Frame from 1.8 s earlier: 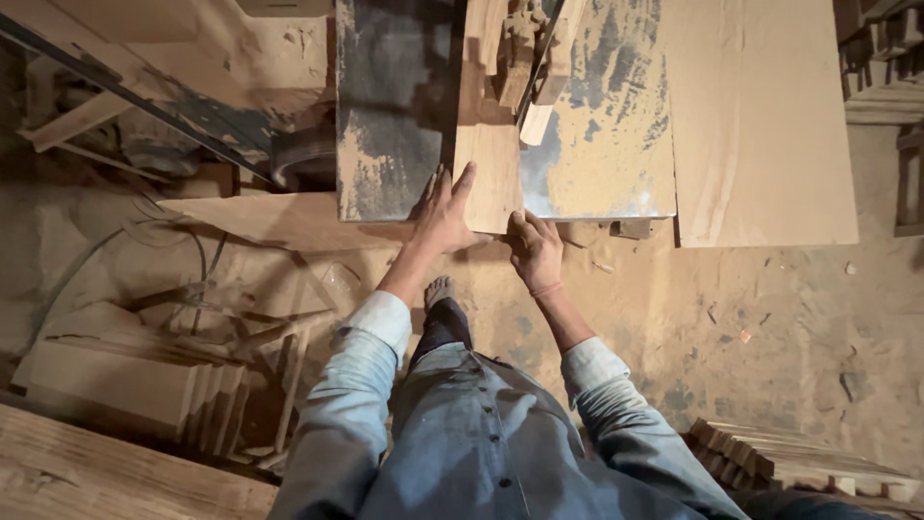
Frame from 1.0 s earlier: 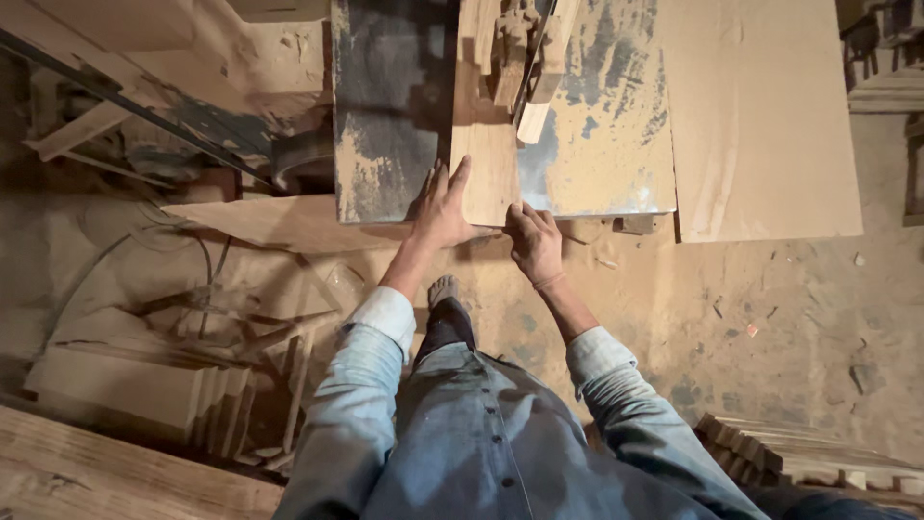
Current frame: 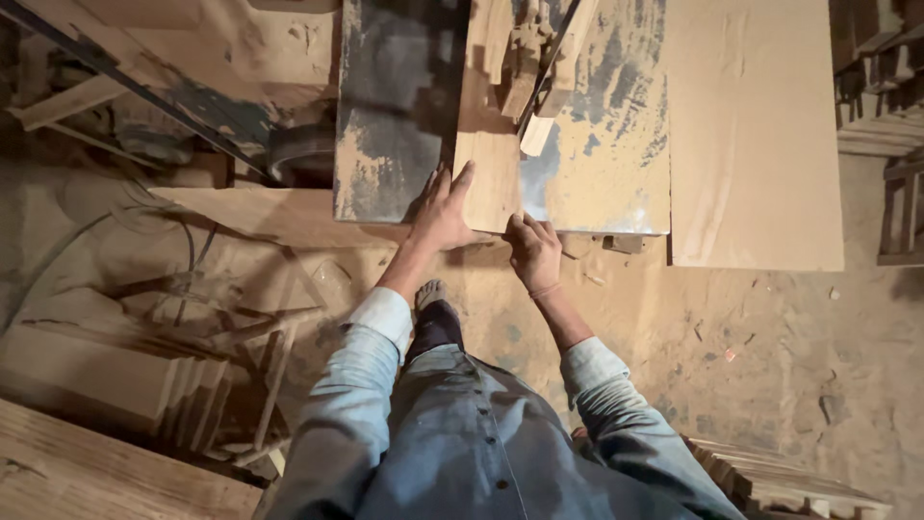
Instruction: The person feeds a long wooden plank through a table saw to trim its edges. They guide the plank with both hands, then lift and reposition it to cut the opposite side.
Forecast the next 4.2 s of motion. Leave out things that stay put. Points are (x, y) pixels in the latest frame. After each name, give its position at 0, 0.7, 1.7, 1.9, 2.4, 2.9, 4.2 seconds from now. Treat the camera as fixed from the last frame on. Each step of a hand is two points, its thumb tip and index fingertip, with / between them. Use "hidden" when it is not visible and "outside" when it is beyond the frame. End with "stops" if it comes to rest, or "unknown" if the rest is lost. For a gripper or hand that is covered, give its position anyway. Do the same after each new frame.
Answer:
long wooden plank: (485, 116) (487, 111) (488, 103) (488, 101) (485, 97) (480, 93) (479, 90)
left hand: (490, 241)/(469, 158) (489, 229)/(468, 151) (490, 226)/(470, 145) (491, 223)/(468, 144) (483, 218)/(466, 136) (478, 214)/(461, 136) (477, 198)/(462, 130)
right hand: (510, 237)/(512, 215) (511, 229)/(511, 209) (514, 225)/(512, 204) (512, 217)/(511, 204) (508, 209)/(505, 209) (505, 210)/(502, 205) (486, 213)/(485, 207)

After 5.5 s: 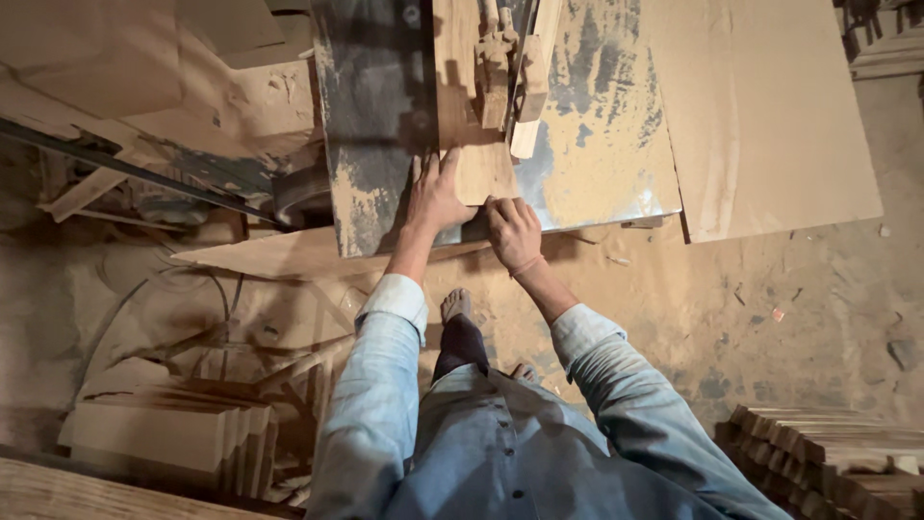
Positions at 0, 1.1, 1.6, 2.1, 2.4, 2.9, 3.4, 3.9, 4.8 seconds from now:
long wooden plank: (462, 101) (462, 94) (464, 91) (464, 82) (462, 80) (459, 73) (459, 58) (459, 58) (458, 41)
left hand: (482, 202)/(455, 145) (468, 186)/(454, 135) (468, 181)/(455, 123) (468, 173)/(454, 120) (466, 173)/(452, 156) (466, 170)/(451, 114) (465, 163)/(453, 102) (462, 156)/(453, 99) (464, 151)/(451, 91)
right hand: (491, 213)/(489, 203) (468, 224)/(471, 187) (465, 222)/(471, 184) (455, 229)/(470, 182) (453, 232)/(471, 180) (445, 223)/(469, 176) (445, 214)/(466, 173) (440, 207)/(465, 170) (438, 204)/(463, 157)

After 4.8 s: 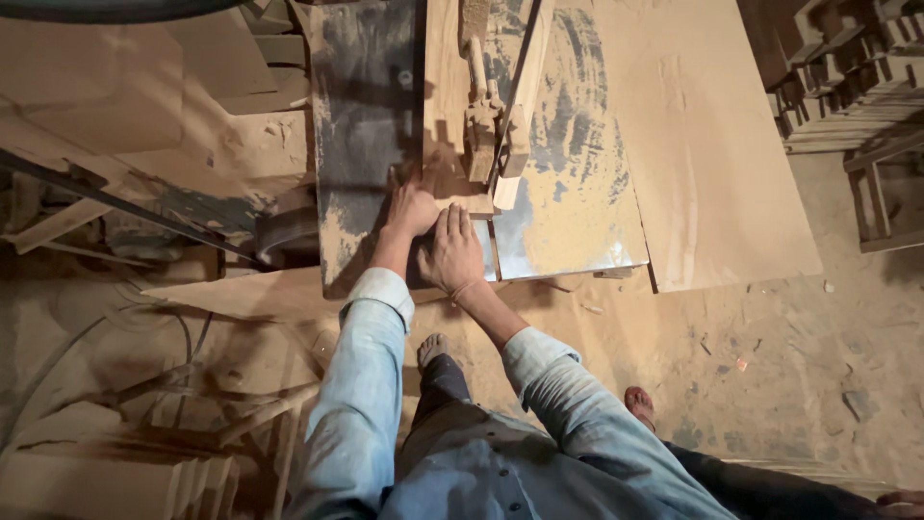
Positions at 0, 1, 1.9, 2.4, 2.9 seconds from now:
long wooden plank: (446, 103) (446, 85) (448, 80) (452, 73) (423, 63)
left hand: (448, 200)/(438, 145) (459, 191)/(439, 133) (464, 186)/(440, 127) (467, 173)/(442, 121) (400, 175)/(389, 111)
right hand: (421, 249)/(447, 206) (423, 242)/(449, 197) (418, 232)/(445, 196) (413, 225)/(445, 187) (375, 307)/(380, 261)

